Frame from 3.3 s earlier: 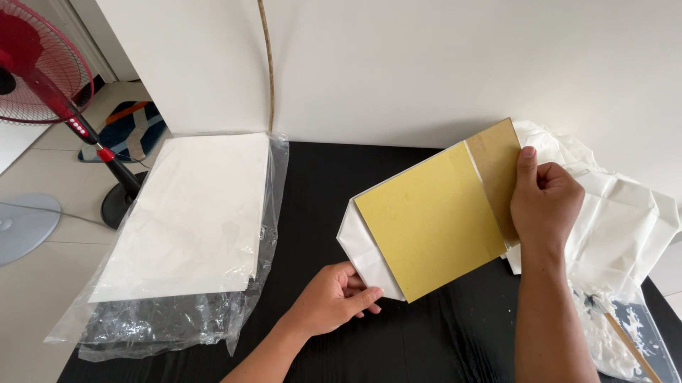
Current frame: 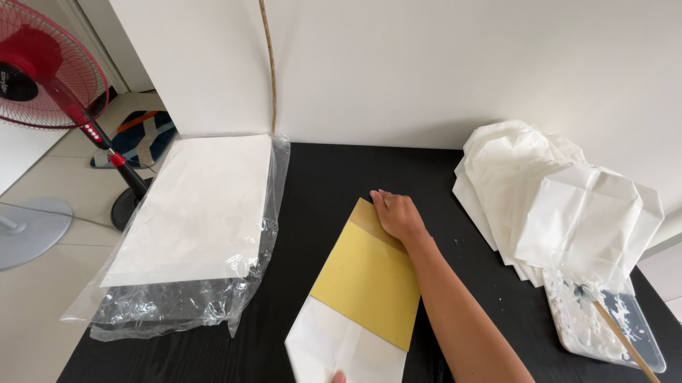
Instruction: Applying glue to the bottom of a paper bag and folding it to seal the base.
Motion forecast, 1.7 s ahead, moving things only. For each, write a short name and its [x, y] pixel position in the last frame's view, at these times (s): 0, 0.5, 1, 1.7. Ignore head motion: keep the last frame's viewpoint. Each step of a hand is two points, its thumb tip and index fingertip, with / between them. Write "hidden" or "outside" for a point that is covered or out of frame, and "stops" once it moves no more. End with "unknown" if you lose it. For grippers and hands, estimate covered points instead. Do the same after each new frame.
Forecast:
yellow cardboard template: [368, 279] [365, 283] [392, 294] [392, 294]
white paper bag: hidden hidden [303, 314] [408, 209]
right hand: [376, 193]/[377, 207] [368, 198]/[371, 210] [403, 167]/[373, 194] [485, 213]/[442, 217]

